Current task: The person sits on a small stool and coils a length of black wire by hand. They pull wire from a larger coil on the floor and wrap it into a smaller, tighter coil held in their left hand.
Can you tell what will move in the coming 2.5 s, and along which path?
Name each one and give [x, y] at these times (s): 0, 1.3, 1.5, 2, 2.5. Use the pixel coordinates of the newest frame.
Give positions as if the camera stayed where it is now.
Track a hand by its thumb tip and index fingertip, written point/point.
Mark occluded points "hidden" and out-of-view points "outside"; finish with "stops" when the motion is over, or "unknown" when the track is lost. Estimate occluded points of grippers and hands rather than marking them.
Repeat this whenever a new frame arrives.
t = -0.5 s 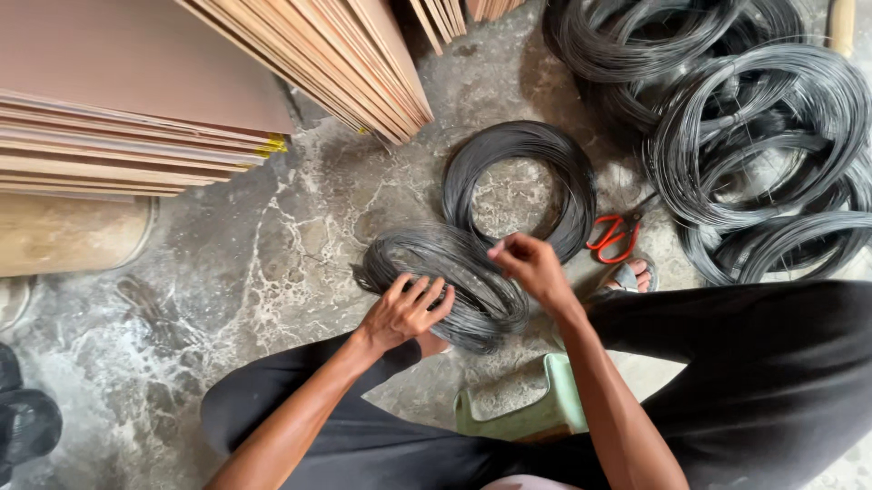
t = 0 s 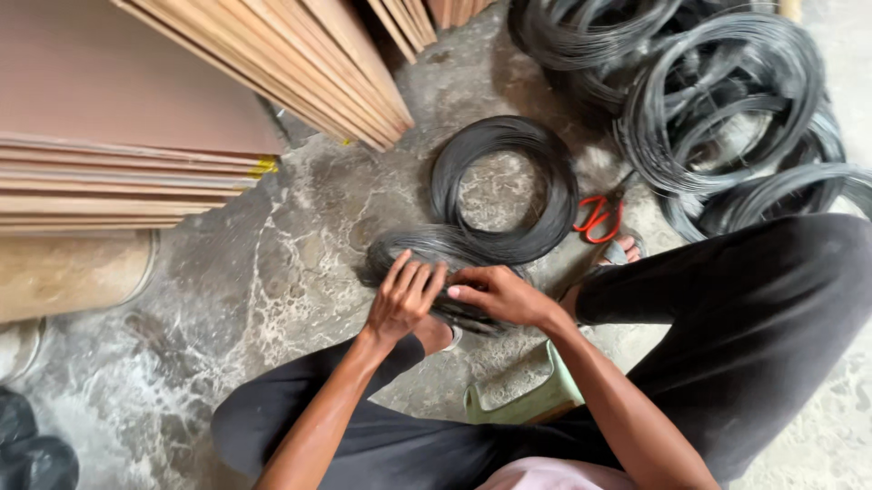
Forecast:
loose oval coil of black wire: [447, 279] [450, 276] [442, 274] [439, 265] [431, 263]
left hand: [438, 278]/[442, 264] [426, 280]/[433, 266] [428, 275]/[427, 270] [422, 270]/[423, 265] [411, 268]/[419, 267]
right hand: [449, 293]/[447, 290] [449, 296]/[436, 288] [469, 250]/[484, 248] [517, 220]/[525, 223] [558, 216]/[558, 215]

